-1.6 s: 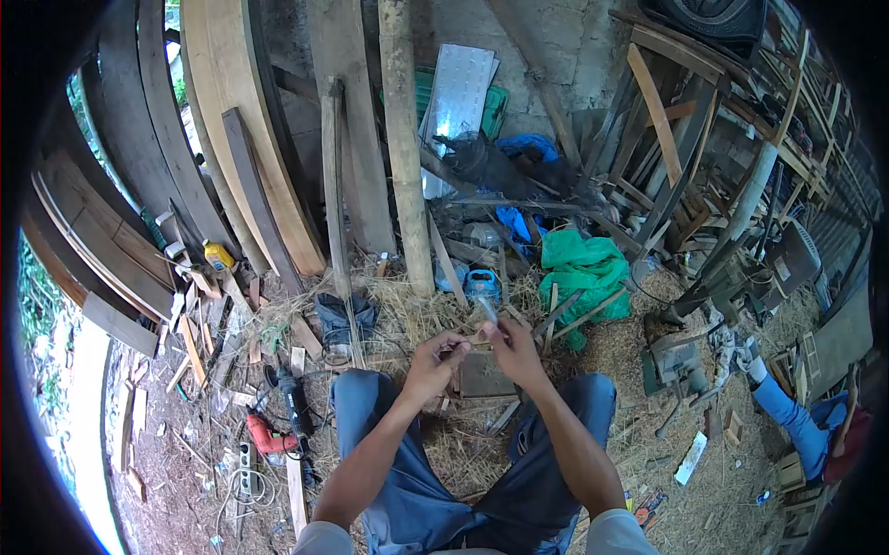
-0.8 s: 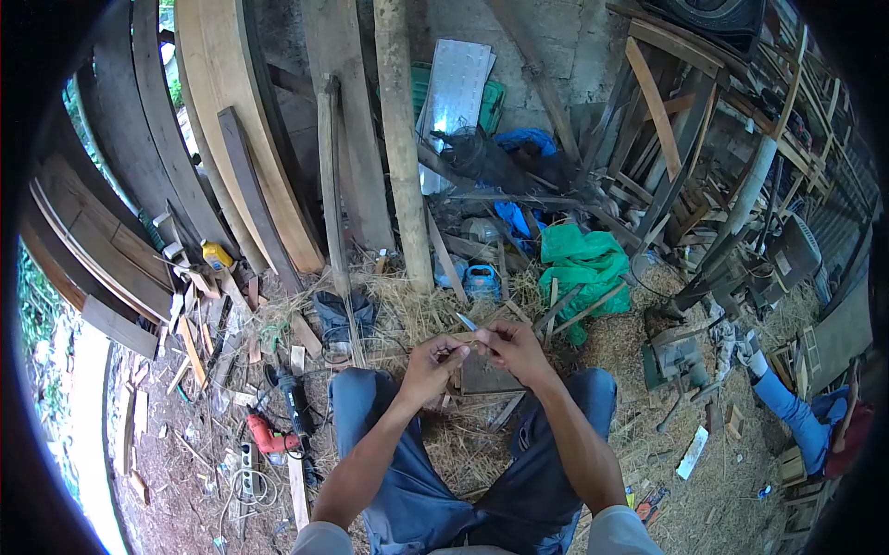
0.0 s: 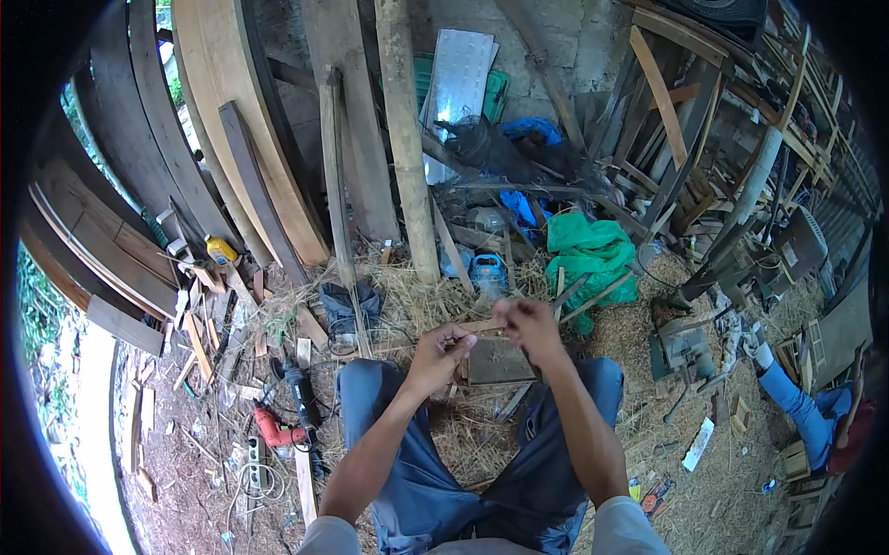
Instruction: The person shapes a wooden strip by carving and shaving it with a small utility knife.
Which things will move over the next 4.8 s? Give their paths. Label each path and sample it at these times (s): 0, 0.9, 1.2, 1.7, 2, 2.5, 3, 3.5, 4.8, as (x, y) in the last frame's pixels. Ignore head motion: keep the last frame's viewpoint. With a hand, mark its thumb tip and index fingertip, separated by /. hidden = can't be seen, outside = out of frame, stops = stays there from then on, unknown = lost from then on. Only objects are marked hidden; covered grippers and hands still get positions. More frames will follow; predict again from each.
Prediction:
small utility knife: (496, 300) (503, 300) (510, 289) (511, 291) (517, 291) (545, 274) (491, 311) (488, 312) (483, 309)
right hand: (496, 304)/(496, 317) (508, 307)/(506, 318) (516, 301)/(514, 309) (520, 292)/(518, 303) (512, 301)/(513, 314) (552, 283)/(541, 282) (502, 320)/(496, 310) (499, 321)/(495, 320) (492, 317)/(484, 318)

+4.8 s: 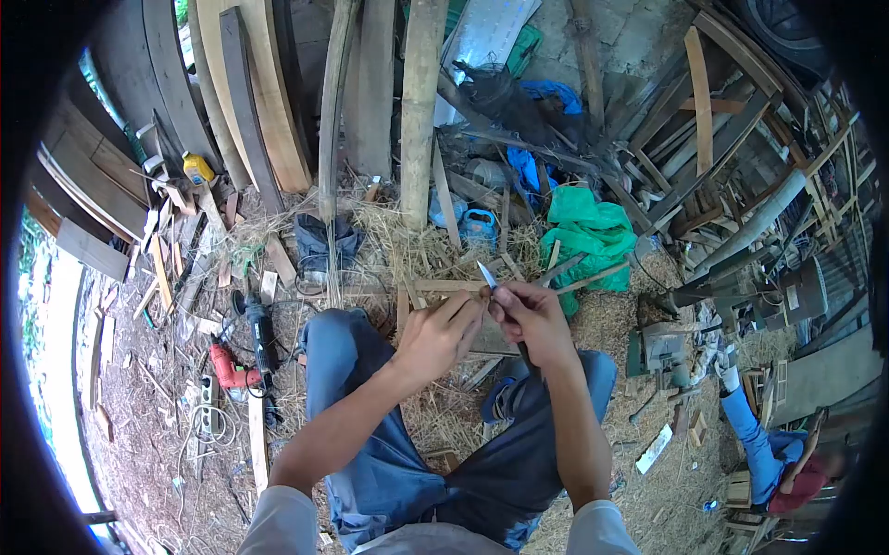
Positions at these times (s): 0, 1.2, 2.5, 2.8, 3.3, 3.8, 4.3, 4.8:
small utility knife: (489, 279) (533, 259) (577, 247) (485, 288) (494, 278) (494, 270) (497, 267) (527, 255)
thin wooden strip: (485, 298) (494, 312) (485, 318) (479, 307) (489, 313) (487, 314) (490, 312) (495, 314)
right hand: (499, 292)/(487, 290) (530, 277)/(518, 279) (582, 260)/(567, 255) (497, 297)/(486, 290) (504, 291)/(494, 294) (498, 289)/(489, 295) (503, 282)/(494, 288) (533, 270)/(520, 273)

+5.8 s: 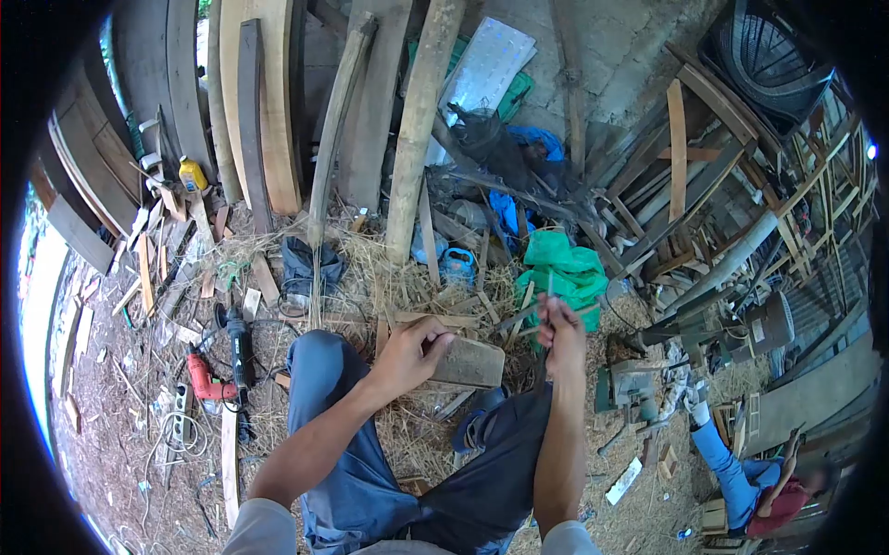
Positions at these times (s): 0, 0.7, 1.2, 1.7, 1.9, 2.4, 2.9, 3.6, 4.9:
small utility knife: (550, 286) (488, 298) (542, 286) (519, 293) (489, 305) (485, 304) (468, 316) (505, 300) (546, 292)
right hand: (555, 297)/(545, 294) (494, 312)/(483, 312) (547, 297)/(534, 296) (521, 305)/(511, 306) (493, 316)/(488, 301) (491, 316)/(480, 318) (477, 322)/(466, 328) (508, 314)/(497, 318) (550, 303)/(537, 300)

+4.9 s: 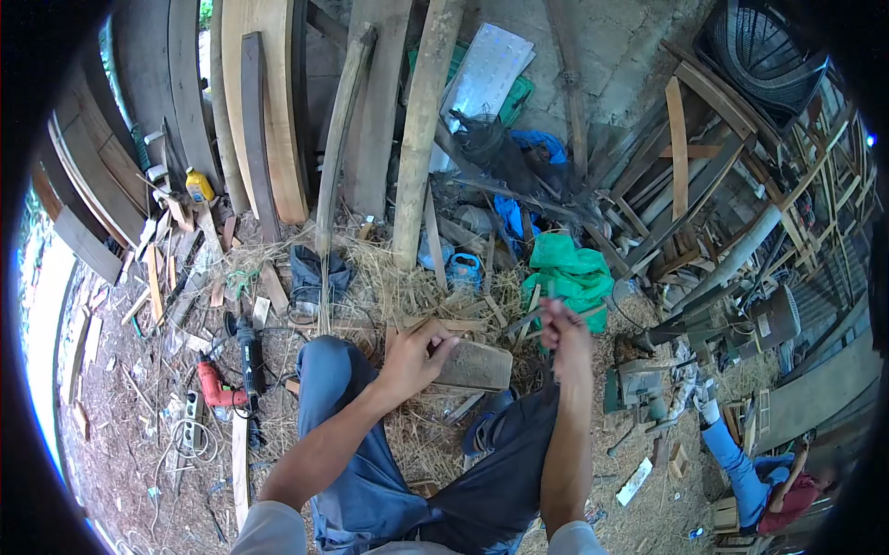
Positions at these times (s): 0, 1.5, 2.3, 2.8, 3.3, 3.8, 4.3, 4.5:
small utility knife: (550, 293) (489, 302) (469, 317) (480, 316) (482, 316) (546, 285) (513, 299) (471, 312)
thin wooden strip: (472, 343) (479, 344) (461, 335) (468, 338) (471, 339) (473, 336) (459, 321) (464, 333)
left hand: (451, 343)/(444, 340) (465, 341)/(459, 339) (463, 339)/(456, 339) (458, 341)/(452, 342) (462, 341)/(454, 343) (456, 341)/(450, 345) (447, 322)/(443, 330) (459, 335)/(454, 337)
right hand: (553, 303)/(541, 301) (494, 314)/(488, 322) (479, 328)/(472, 338) (495, 318)/(485, 323) (494, 321)/(484, 328) (552, 293)/(537, 300) (522, 307)/(512, 311) (479, 323)/(468, 319)

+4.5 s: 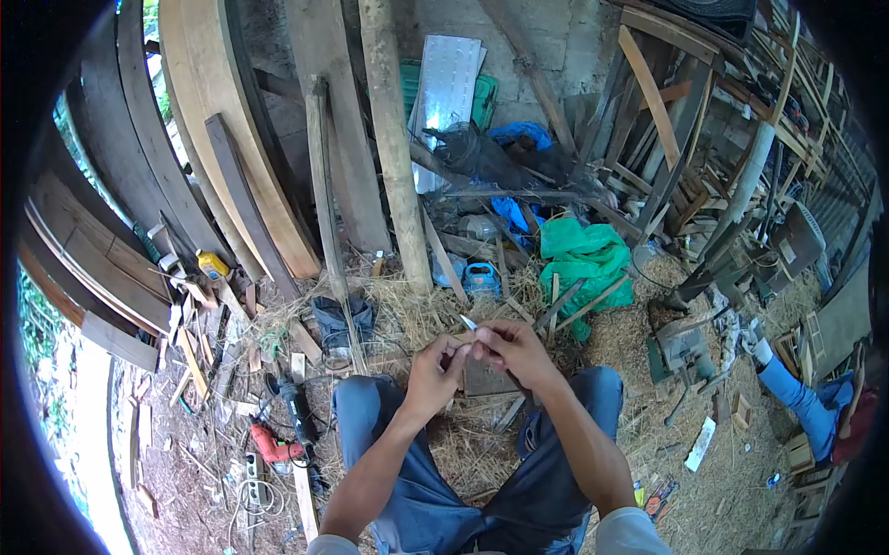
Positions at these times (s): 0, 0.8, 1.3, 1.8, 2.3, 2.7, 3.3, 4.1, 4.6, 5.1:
small utility knife: (471, 325) (520, 294) (534, 285) (494, 312) (477, 326) (532, 286) (493, 310) (533, 288) (559, 275) (497, 311)
thin wooden strip: (469, 345) (489, 341) (483, 346) (478, 331) (471, 344) (488, 344) (483, 346) stops
right hand: (480, 333)/(471, 332) (528, 302)/(516, 310) (537, 297)/(525, 305) (503, 318)/(491, 312) (491, 329)/(480, 333) (535, 296)/(524, 302) (501, 320)/(490, 327) (534, 302)/(524, 308) (563, 281)/(552, 283) (506, 320)/(495, 323)

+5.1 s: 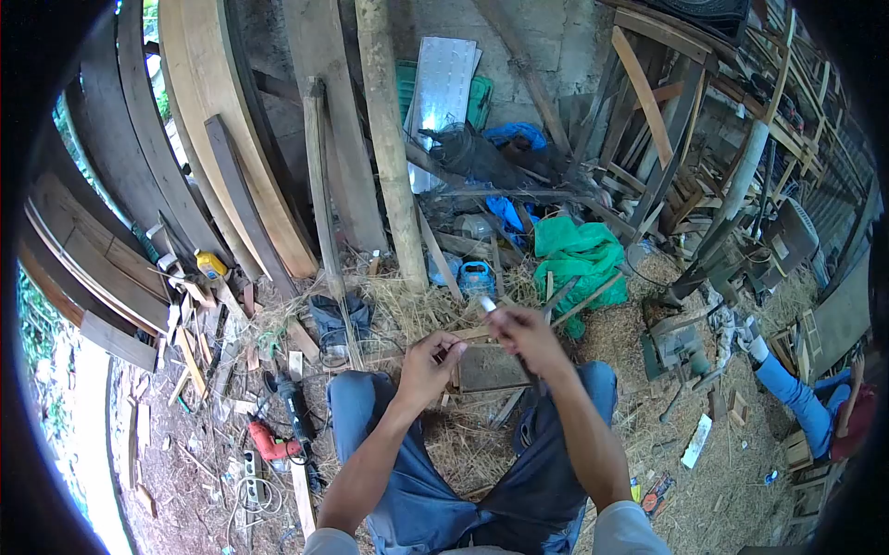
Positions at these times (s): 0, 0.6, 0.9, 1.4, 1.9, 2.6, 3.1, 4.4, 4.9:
small utility knife: (489, 305) (488, 305) (504, 297) (506, 295) (557, 272) (483, 296) (468, 307) (467, 313) (456, 314)
thin wooden strip: (474, 340) (474, 340) (476, 341) (473, 344) (450, 341) (462, 315) (459, 327) (461, 330) (449, 335)
left hand: (463, 346)/(458, 348) (459, 353)/(452, 350) (461, 354)/(454, 352) (456, 357)/(451, 355) (441, 344)/(436, 345) (449, 333)/(446, 334) stops
right hand: (498, 314)/(487, 317) (497, 312)/(490, 317) (511, 308)/(502, 311) (514, 305)/(506, 309) (561, 279)/(549, 283) (492, 308)/(484, 303) (481, 322)/(475, 321) (473, 333)/(474, 333) (465, 336)/(463, 339)

